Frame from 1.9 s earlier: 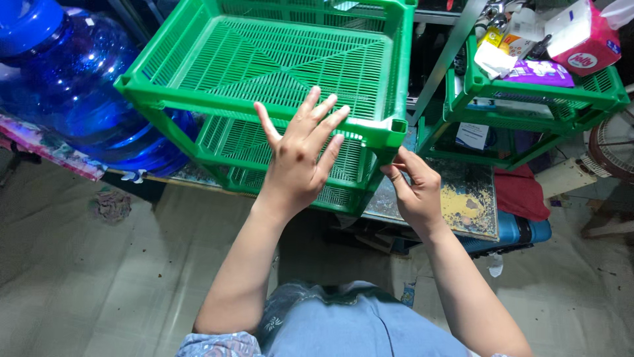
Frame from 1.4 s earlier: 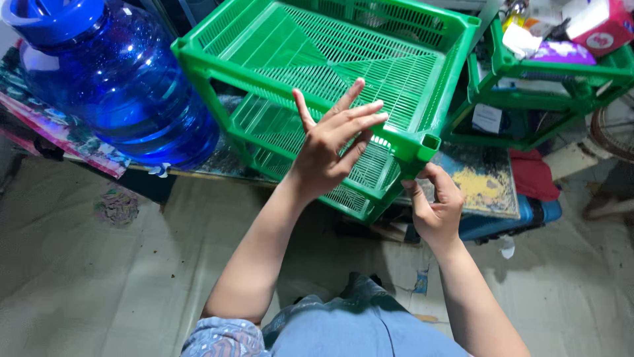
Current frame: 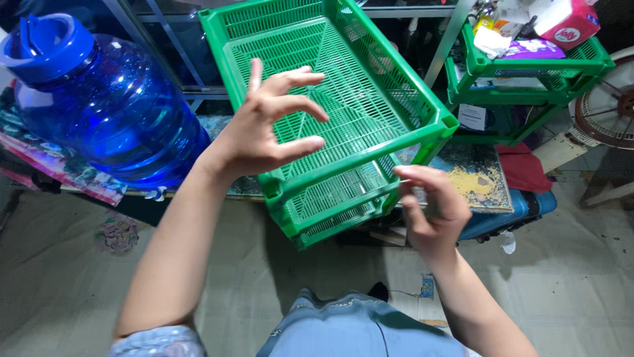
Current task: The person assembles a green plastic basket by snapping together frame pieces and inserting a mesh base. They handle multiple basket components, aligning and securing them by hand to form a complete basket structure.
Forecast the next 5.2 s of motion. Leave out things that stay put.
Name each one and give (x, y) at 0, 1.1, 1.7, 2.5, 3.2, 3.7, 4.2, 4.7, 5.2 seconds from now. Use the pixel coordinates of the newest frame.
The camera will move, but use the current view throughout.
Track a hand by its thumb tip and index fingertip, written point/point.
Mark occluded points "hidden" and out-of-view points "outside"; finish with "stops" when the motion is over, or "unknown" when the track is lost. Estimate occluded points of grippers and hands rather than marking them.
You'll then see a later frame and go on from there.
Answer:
green mesh basket tray: (325, 87) (312, 89) (305, 92) (312, 86) (317, 87) (318, 87) (323, 89) (304, 97) (301, 107)
green tiered plastic rack: (337, 188) (334, 180) (329, 183) (329, 180) (334, 183) (337, 183) (338, 192) (317, 200) (301, 211)
green plastic corner post: (421, 161) hidden hidden hidden hidden hidden hidden (378, 207) (334, 235)
left hand: (320, 149)/(320, 128) (425, 157)/(440, 149) (422, 175)/(429, 156) (410, 164)/(427, 147) (414, 168)/(418, 157) (429, 159)/(433, 146) (430, 174)/(468, 117) (407, 161)/(370, 132) (353, 196)/(346, 172)
right hand: (405, 190)/(408, 172) (432, 157)/(422, 138) (405, 167)/(417, 143) (410, 169)/(401, 154) (418, 161)/(400, 163) (431, 157)/(406, 169) (429, 176)/(411, 147) (374, 220)/(368, 201) (336, 250)/(339, 216)

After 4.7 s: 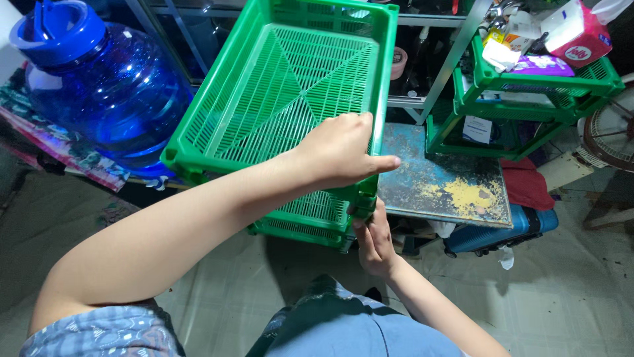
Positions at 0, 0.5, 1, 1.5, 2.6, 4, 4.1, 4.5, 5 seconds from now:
green mesh basket tray: (295, 94) (288, 103) (296, 76) (312, 65) (314, 69) (319, 70) (320, 69) (312, 66) (295, 69)
green tiered plastic rack: (302, 198) (286, 204) (310, 168) (311, 161) (329, 159) (331, 162) (332, 162) (319, 160) (284, 171)
green plastic corner post: (363, 210) (320, 226) (245, 183) (209, 154) (202, 147) (211, 149) (212, 149) (204, 150) (187, 161)
left hand: (393, 165)/(360, 134) (335, 197)/(330, 173) (263, 165)/(299, 135) (214, 125)/(254, 105) (418, 143)/(438, 129) (427, 143)/(483, 108) (413, 140)/(475, 100) (358, 148)/(388, 78) (287, 123)/(309, 97)
right hand: (359, 223)/(355, 203) (317, 250)/(323, 216) (362, 196)/(371, 170) (408, 151)/(448, 130) (428, 143)/(423, 119) (439, 139)/(439, 119) (438, 137)/(459, 112) (399, 145)/(436, 104) (378, 137)/(374, 106)

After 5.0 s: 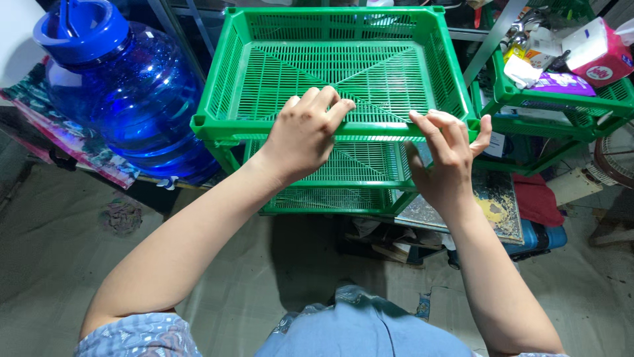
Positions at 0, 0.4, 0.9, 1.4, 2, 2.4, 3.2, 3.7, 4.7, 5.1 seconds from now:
green mesh basket tray: (335, 75) (332, 78) (333, 56) (320, 80) (341, 164) (334, 218) (341, 311) (332, 329) (333, 296) (320, 305)
left hand: (324, 128)/(348, 104) (313, 132)/(326, 122) (308, 121)/(325, 117) (298, 167)/(312, 158) (285, 275)/(294, 270) (297, 340)/(297, 317) (255, 310)/(236, 284) (248, 335)/(235, 299) (215, 303)/(231, 311) (206, 306)/(236, 309)
right hand: (410, 146)/(411, 115) (420, 142)/(417, 123) (435, 137)/(436, 126) (429, 191)/(431, 180) (475, 261)/(518, 231) (458, 295)/(476, 265) (442, 345)/(446, 316) (431, 349)/(430, 316) (448, 297)/(441, 295) (424, 308)/(420, 294)

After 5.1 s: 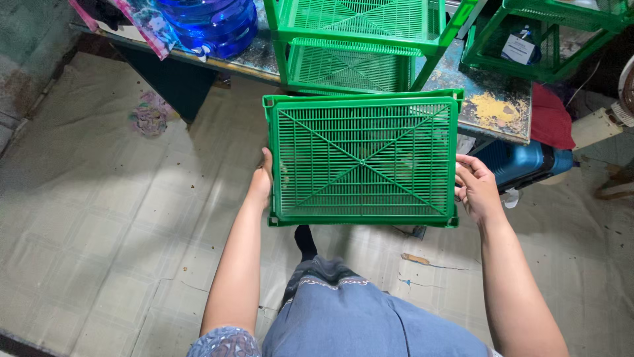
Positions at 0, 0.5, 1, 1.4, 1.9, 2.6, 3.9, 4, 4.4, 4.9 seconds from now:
green mesh basket tray: (363, 161) (369, 161) (363, 161) (375, 158) (375, 158) (383, 169) (446, 175) (459, 177) (519, 157) (511, 125)
left hand: (264, 151)/(285, 163) (270, 151)/(287, 165) (268, 151)/(286, 158) (276, 151)/(293, 152) (275, 151)/(292, 158) (271, 161)/(277, 148) (360, 185)/(363, 149) (372, 186)/(375, 151) (422, 166)/(420, 138) (433, 137)/(431, 122)
right hand: (457, 167)/(454, 159) (457, 164)/(457, 156) (451, 169)/(449, 156) (462, 164)/(456, 155) (462, 164)/(458, 152) (471, 158)/(467, 146) (532, 198)/(544, 176) (543, 199)/(556, 176) (516, 194)/(521, 177) (506, 178)/(495, 157)

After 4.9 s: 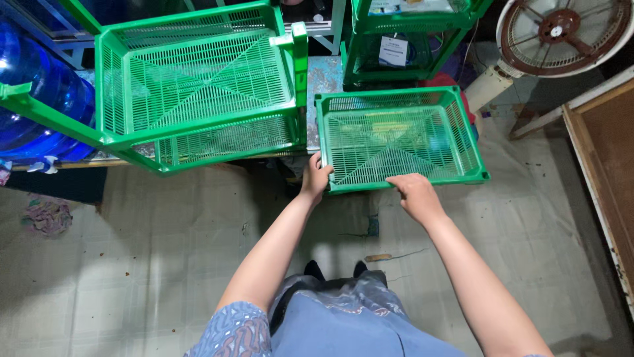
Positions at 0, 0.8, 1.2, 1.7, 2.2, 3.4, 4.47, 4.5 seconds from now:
green mesh basket tray: (394, 141) (369, 128) (370, 125) (372, 125) (381, 129) stops
left hand: (332, 168)/(326, 150) (306, 161)/(298, 155) (314, 171)/(310, 166) (311, 175)/(294, 168) (278, 187)/(252, 177) (146, 177)/(117, 167) (139, 142)/(104, 109) (141, 140)/(111, 112)
right hand: (406, 197)/(389, 179) (373, 172)/(360, 162) (371, 167)/(356, 160) (363, 175)/(355, 153) (334, 185)/(329, 153) (197, 187)/(177, 149) (46, 160)/(20, 150) (46, 165)/(27, 157)

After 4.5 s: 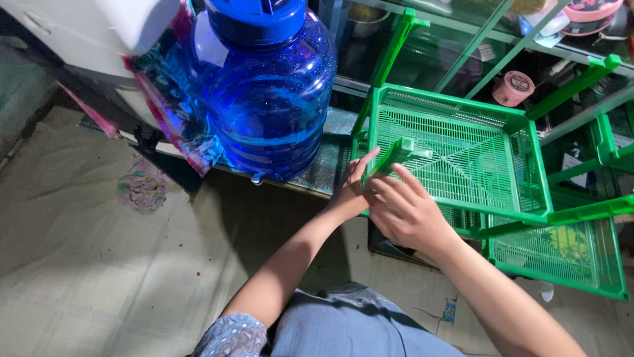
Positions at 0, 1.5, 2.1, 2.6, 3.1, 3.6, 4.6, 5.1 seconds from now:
green plastic corner post: (388, 163) (388, 163) (382, 155) (386, 156) (388, 158) (390, 156) (386, 150) (385, 174)
left hand: (385, 190)/(389, 164) (395, 189)/(372, 144) (380, 184)/(378, 166) (376, 196)/(369, 147) (389, 137)/(362, 110) (379, 143)/(365, 112) (381, 140)/(367, 111) (378, 145)/(365, 109)
right hand: (374, 208)/(370, 199) (382, 176)/(403, 136) (350, 161)/(368, 176) (356, 169)/(368, 176) (356, 160)/(369, 173) (362, 159)/(374, 167) (358, 163)/(371, 168) (359, 171)/(370, 182)

